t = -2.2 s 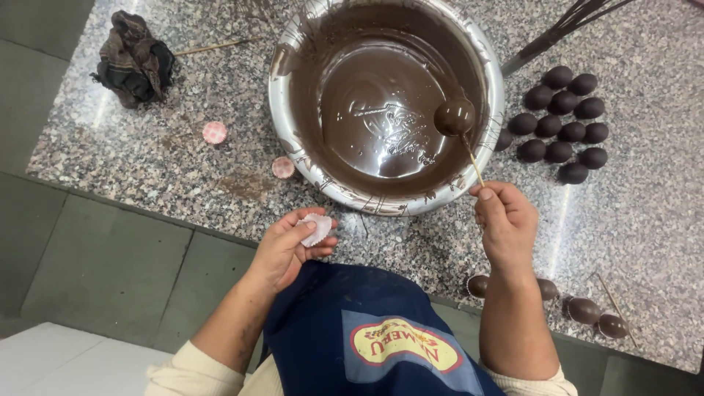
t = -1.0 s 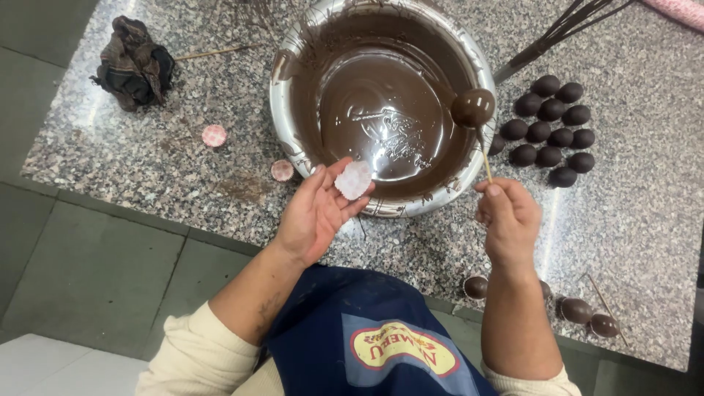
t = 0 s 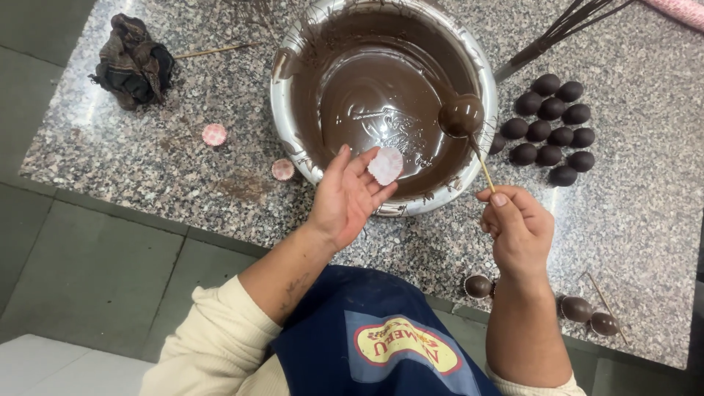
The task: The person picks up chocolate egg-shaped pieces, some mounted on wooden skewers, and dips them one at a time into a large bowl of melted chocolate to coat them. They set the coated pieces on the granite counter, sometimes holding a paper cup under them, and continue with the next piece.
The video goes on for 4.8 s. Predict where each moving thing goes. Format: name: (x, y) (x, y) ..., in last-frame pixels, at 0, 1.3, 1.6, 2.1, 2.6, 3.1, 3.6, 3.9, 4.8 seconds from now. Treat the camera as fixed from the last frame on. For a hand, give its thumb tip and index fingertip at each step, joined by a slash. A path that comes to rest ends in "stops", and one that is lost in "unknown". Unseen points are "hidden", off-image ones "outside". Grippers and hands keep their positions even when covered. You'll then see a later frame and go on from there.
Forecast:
glossy chocolate-coated egg: (461, 116) (399, 164) (398, 174) (477, 226) (640, 337) (676, 351) (665, 341) stops
wooden skewer: (483, 166) (430, 205) (425, 215) (483, 272) (647, 384) (662, 381) (650, 368) (658, 374) (662, 380)
small paper cup: (385, 166) (390, 176) (390, 183) (477, 230) (640, 340) (673, 353) (661, 343) stops
left hand: (342, 148)/(383, 149) (340, 145)/(396, 145) (345, 149)/(397, 154) (446, 186)/(494, 214) (617, 301)/(637, 313) (476, 272)/(469, 251) (460, 272)/(452, 256) stops
right hand: (499, 196)/(484, 195) (446, 231)/(437, 229) (437, 240)/(430, 236) (489, 296)/(481, 291) outside outside/(652, 394) (646, 386)/(640, 379) (657, 394)/(652, 389) outside

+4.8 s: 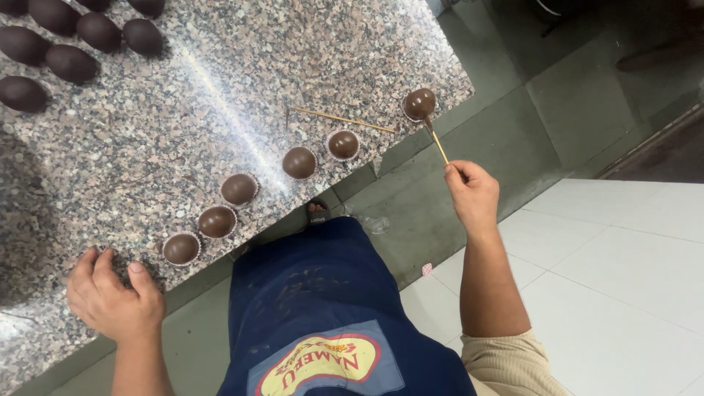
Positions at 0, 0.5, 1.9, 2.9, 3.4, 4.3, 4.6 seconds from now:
right hand: (449, 166)/(449, 165) (447, 168)/(449, 167) (445, 172)/(448, 173) (447, 175)/(448, 175) (450, 176)/(449, 179) (448, 181)/(450, 182) (451, 180)/(445, 183)

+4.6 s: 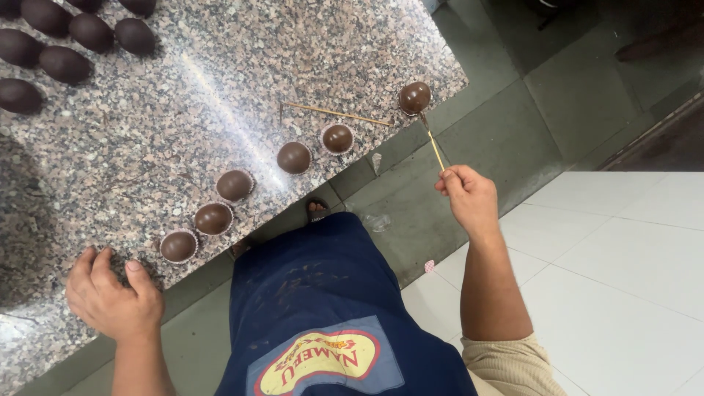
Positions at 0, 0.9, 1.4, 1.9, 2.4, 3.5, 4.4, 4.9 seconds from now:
wooden skewer: (433, 144) (434, 145) (436, 144) (437, 145) (445, 152) (277, 146) outside (13, 293)
left hand: (132, 266)/(112, 260) (133, 267)/(113, 261) (132, 266)/(111, 260) (132, 267)/(112, 260) (130, 268)/(111, 259) (141, 322)/(118, 306) outside outside
right hand: (446, 172)/(440, 175) (447, 176)/(447, 175) (449, 175)/(449, 177) (451, 177)/(453, 180) (467, 192)/(469, 192) (316, 191)/(304, 188) (53, 316)/(45, 313) (56, 337)/(57, 336)

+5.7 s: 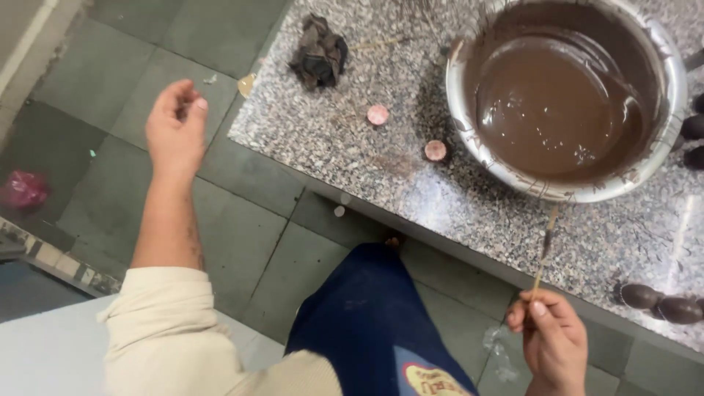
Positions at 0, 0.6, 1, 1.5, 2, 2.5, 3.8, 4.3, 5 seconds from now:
wooden skewer: (544, 253) (429, 218) (385, 164) (279, 91) (289, 111) (298, 141) hidden (294, 144) (369, 219)
dark crumpled cloth: (319, 54) (317, 44) outside (289, 68) (325, 75) (329, 74) (304, 60) (307, 70) (308, 86)
left hand: (202, 103)/(191, 84) outside outside (219, 72)/(221, 66) (325, 76)/(326, 47) (329, 77)/(329, 47) (320, 86)/(326, 63) (328, 86)/(333, 56) (276, 23)/outside
right hand: (541, 305)/(528, 294) (415, 258)/(409, 247) (370, 202)/(367, 196) (291, 123)/(296, 122) (288, 124)/(293, 124) (302, 169)/(307, 168) (286, 128)/(294, 128) (295, 170)/(301, 170) (357, 254)/(364, 254)

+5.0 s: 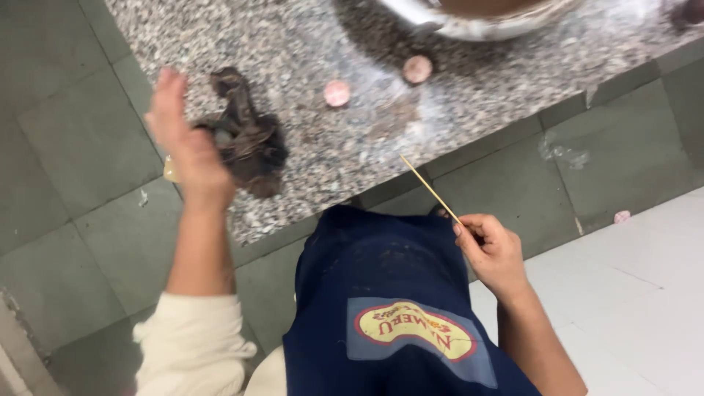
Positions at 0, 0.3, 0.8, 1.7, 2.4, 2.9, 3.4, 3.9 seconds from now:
wooden skewer: (431, 191) (550, 207) (686, 196) outside outside outside outside outside
large metal bowl of melted chocolate: (479, 13) (479, 13) (479, 13) (479, 13) (479, 13) outside outside outside
left hand: (193, 135)/(181, 79) (453, 223)/(497, 207) (531, 215)/(523, 208) (543, 127)/(528, 132) (545, 91)/(543, 96) (420, 16)/(427, 11) (431, 32)/(442, 30) (431, 45)/(438, 39)
right hand: (456, 230)/(460, 222) (586, 242)/(590, 237) outside outside outside outside outside outside

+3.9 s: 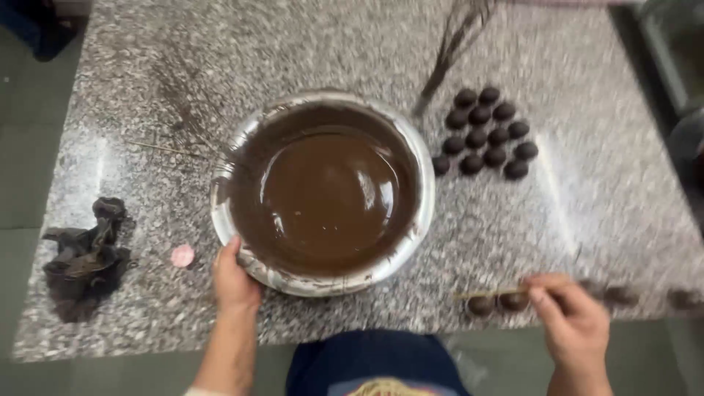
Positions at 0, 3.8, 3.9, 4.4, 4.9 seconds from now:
wooden skewer: (492, 293) (486, 138) (483, 136) (545, 130) (401, 209)
large metal bowl of melted chocolate: (323, 192) (352, 192) stops
dark chocolate egg: (440, 165) (462, 148) (458, 148) (492, 152) (381, 216)
left hand: (257, 237)/(272, 233) (286, 360)/(285, 363) (290, 353)/(292, 360) (271, 293)/(284, 279) (286, 265)/(290, 246)
right hand: (529, 287)/(528, 280) (489, 136)/(489, 130) (494, 128)/(493, 125) (593, 123)/(585, 119) (422, 202)/(418, 193)

